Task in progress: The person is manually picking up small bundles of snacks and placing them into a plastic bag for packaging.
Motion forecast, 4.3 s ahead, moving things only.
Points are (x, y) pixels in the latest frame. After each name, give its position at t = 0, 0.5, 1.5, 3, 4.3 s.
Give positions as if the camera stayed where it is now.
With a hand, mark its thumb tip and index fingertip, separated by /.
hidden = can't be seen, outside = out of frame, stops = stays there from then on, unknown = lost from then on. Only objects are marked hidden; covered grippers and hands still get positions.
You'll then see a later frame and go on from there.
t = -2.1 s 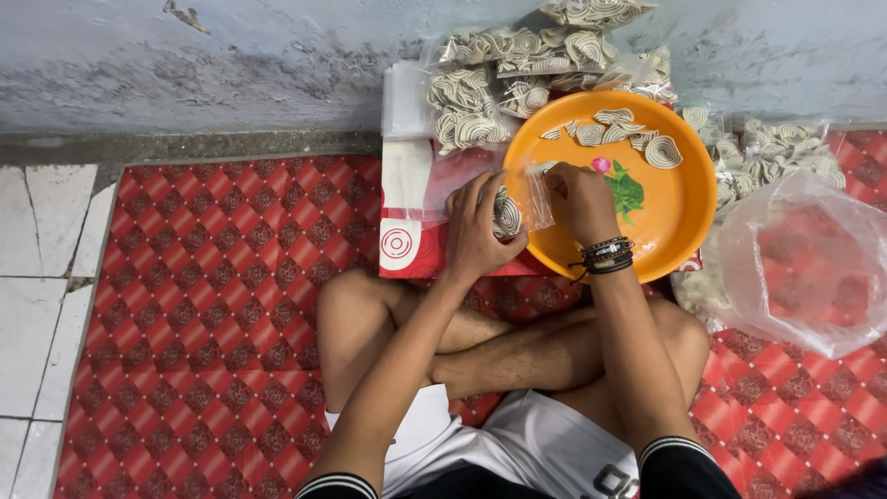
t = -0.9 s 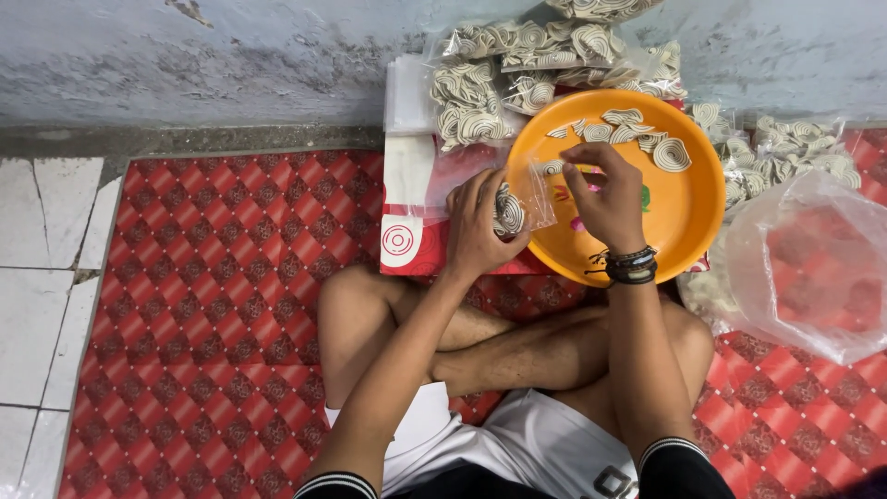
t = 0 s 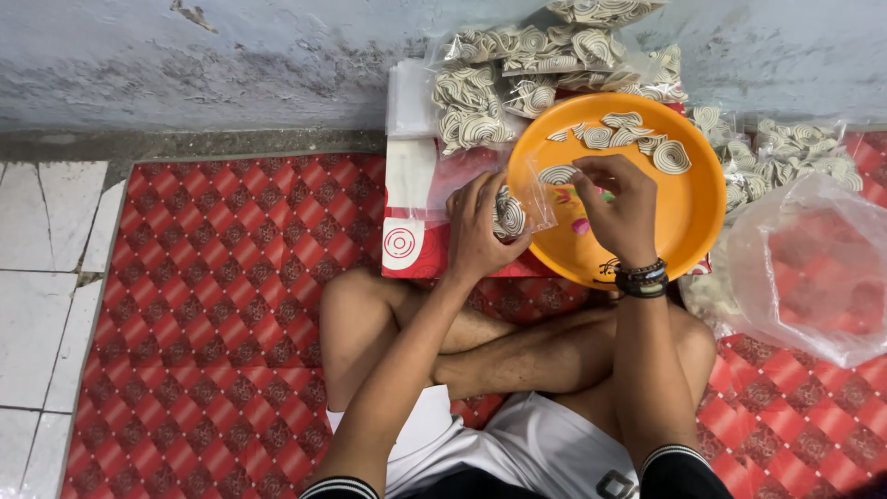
oval spiral cracker: (557, 175) (547, 188) (521, 209) hidden hidden
left hand: (530, 227)/(506, 170) (528, 232)/(505, 171) (535, 242)/(513, 176) (542, 246)/(521, 180) (542, 245)/(518, 180)
right hand: (579, 178)/(578, 164) (563, 184)/(569, 174) (544, 198)/(559, 186) (579, 164)/(591, 130) (587, 146)/(588, 132)

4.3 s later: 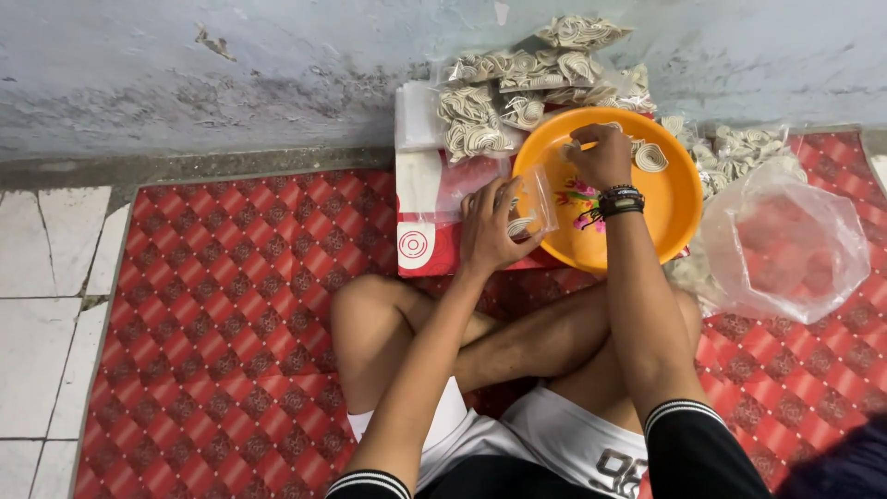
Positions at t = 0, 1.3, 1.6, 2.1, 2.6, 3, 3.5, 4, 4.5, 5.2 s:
small bunch of spiral cracker pieces: (572, 146) (545, 185) (543, 185) (540, 206) (541, 208) (542, 207) (539, 209) (554, 188) (553, 177) (556, 188)
left hand: (546, 234)/(521, 178) (532, 216)/(506, 165) stops
right hand: (575, 148)/(574, 137) (553, 192)/(550, 183) (551, 212)/(547, 198) (551, 224)/(555, 222) (543, 225)/(558, 219) (544, 223)/(560, 218) (542, 222)/(553, 213) (558, 206)/(564, 209) (553, 177)/(561, 155) (559, 179)/(561, 168)

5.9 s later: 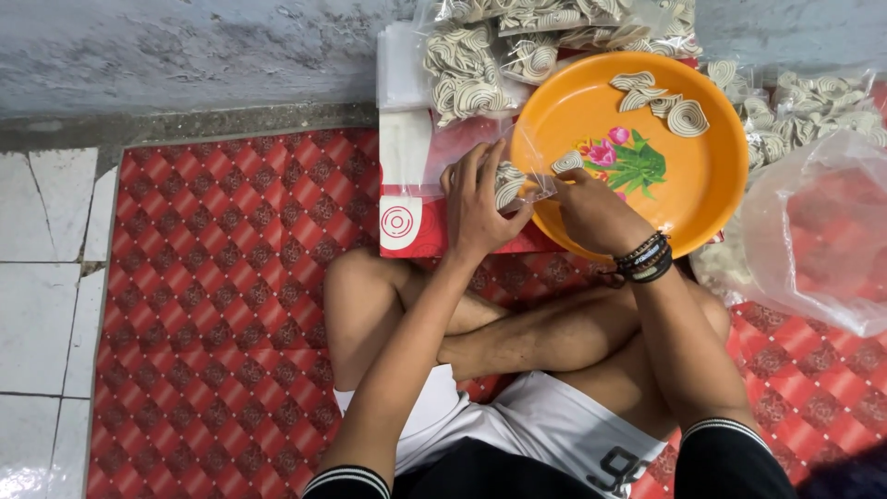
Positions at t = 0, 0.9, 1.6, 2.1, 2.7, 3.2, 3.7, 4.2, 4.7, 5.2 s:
small bunch of spiral cracker pieces: (567, 164) (567, 164) (567, 164) (567, 164) (559, 167) (557, 167) (563, 169) (547, 155) (536, 167) (522, 166)
right hand: (563, 207)/(540, 191) (550, 222)/(551, 200) (558, 222)/(559, 203) (552, 201)/(558, 188) (556, 159)/(573, 147) (545, 169)/(565, 140) (567, 186)/(561, 161) (543, 175)/(544, 168) (552, 172)/(543, 156) (612, 159)/(643, 106)

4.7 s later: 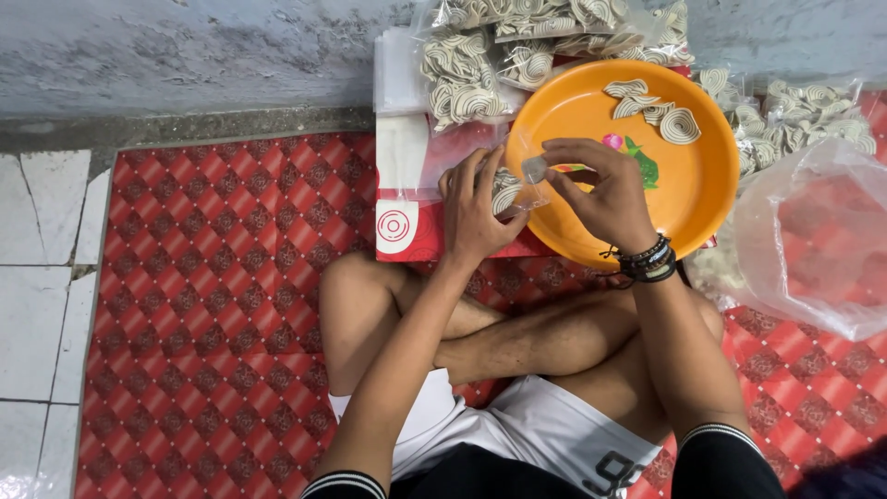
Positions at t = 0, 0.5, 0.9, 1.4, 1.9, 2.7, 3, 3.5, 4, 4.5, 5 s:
bunch of curled spiral crackers: (629, 97) (629, 97) (617, 92) (571, 153) (559, 168) (557, 160) (555, 159) (544, 168) (524, 175) (511, 179) hidden
left hand: (527, 208)/(502, 144) (528, 202)/(502, 146) (531, 205)/(506, 147) (531, 204)/(506, 146) (528, 203)/(501, 146) (528, 208)/(503, 145) (528, 209)/(503, 145) (526, 208)/(503, 145) (530, 207)/(502, 146) (528, 209)/(502, 147) (546, 217)/(508, 148)
right hand: (551, 174)/(543, 158) (608, 163)/(638, 112) (619, 126)/(629, 84) (578, 172)/(583, 159) (574, 192)/(571, 177) (560, 176)/(562, 168) (554, 178)/(560, 167) (555, 186)/(550, 168) (549, 172)/(547, 155) (536, 176)/(547, 155) (611, 135)/(626, 108)

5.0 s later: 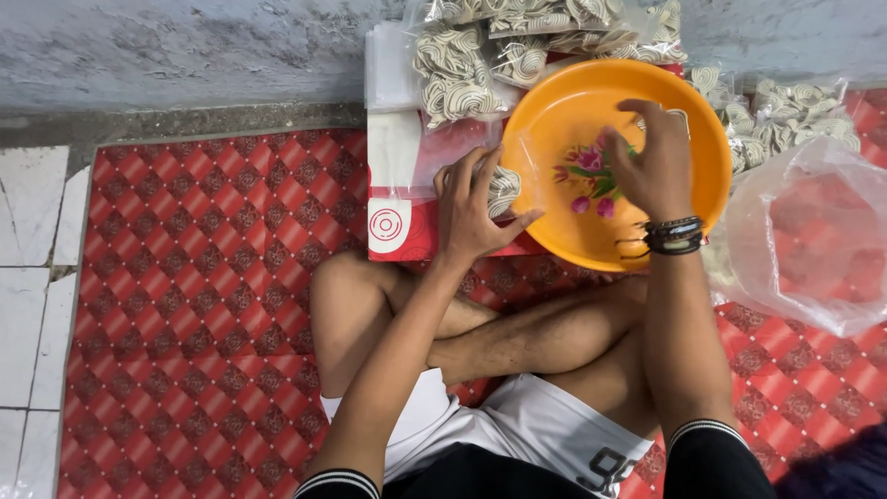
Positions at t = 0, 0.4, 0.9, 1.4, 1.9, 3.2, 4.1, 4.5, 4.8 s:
large round spiral cracker: (678, 125) (643, 142) (603, 161) (548, 169) (527, 168) (510, 167) hidden hidden hidden
small spiral cracker piece: (647, 119) (647, 119) (647, 119) hidden hidden (548, 173) (512, 184) hidden hidden
left hand: (542, 214)/(503, 144) (536, 209)/(503, 145) (540, 217)/(502, 144) (542, 214)/(501, 145) (540, 217)/(501, 146) (539, 214)/(499, 148) (536, 217)/(505, 153) (540, 222)/(516, 166) (531, 211)/(502, 162)
right hand: (606, 132)/(621, 106) (619, 161)/(624, 122) (585, 167)/(582, 144) (559, 163)/(550, 138) (539, 172)/(548, 147) (557, 187)/(550, 166) (531, 191)/(527, 179) (521, 203)/(517, 195) (522, 180)/(518, 179)

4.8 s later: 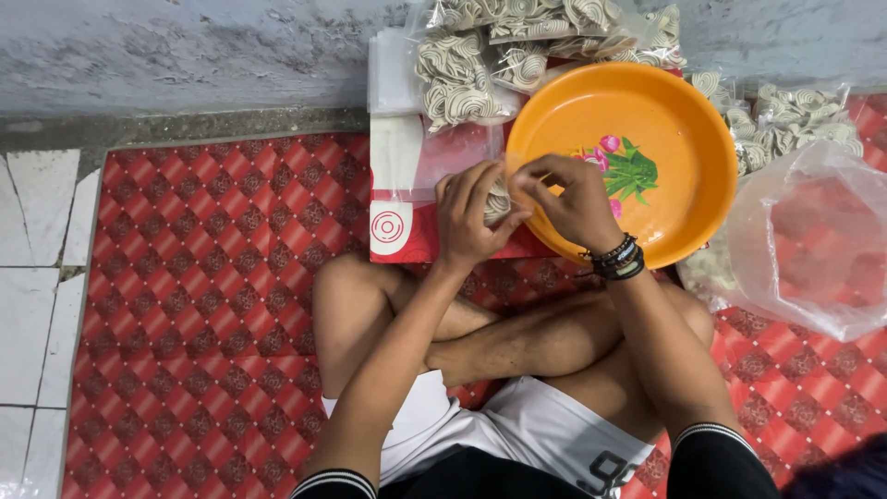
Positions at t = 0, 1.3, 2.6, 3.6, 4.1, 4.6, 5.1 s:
small clear plastic snack bag: (500, 200) (506, 196) (504, 199) (477, 203) (426, 233) stops
large translucent plastic bag of snacks: (800, 244) (800, 244) (800, 244) (820, 237) (828, 214) outside outside
left hand: (532, 213)/(503, 163) (509, 164)/(503, 157) (519, 143)/(506, 144) (500, 153)/(487, 133) (640, 219)/(635, 164) (865, 56)/(826, 83) (802, 14)/(794, 23)
right hand: (523, 181)/(520, 181) (537, 172)/(525, 165) (613, 143)/(625, 120) outside outside (758, 115)/(739, 106) (824, 286)/(713, 225)

